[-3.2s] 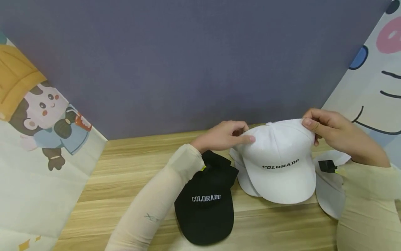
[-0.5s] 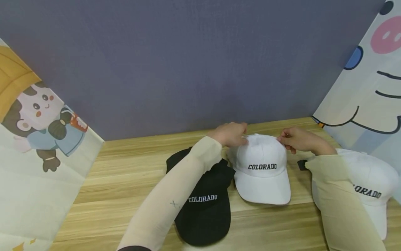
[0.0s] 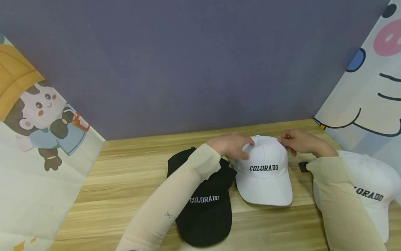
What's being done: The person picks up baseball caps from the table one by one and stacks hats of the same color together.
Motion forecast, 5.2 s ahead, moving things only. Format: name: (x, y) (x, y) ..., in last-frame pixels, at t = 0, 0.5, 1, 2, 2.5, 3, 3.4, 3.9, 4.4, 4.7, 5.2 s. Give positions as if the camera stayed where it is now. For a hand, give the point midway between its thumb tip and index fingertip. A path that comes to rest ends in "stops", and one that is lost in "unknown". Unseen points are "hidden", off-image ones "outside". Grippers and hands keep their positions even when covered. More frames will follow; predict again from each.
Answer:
white Colorado baseball cap: (367, 191) (367, 191) (367, 191) (367, 191) (353, 189) (347, 188) (340, 182) (305, 183) (286, 181) (278, 177) (273, 176)

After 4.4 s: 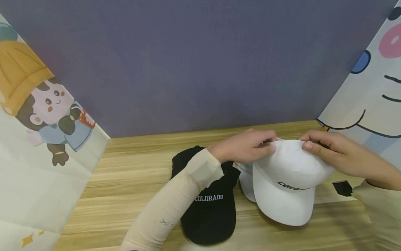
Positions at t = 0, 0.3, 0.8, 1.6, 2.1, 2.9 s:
white Colorado baseball cap: (289, 180) (282, 176) (277, 175) (271, 174) (270, 175) hidden
left hand: (279, 150) (273, 150) (263, 147) (250, 141) (260, 145) unknown
right hand: (307, 148) (302, 146) (306, 147) (290, 140) (286, 142) unknown

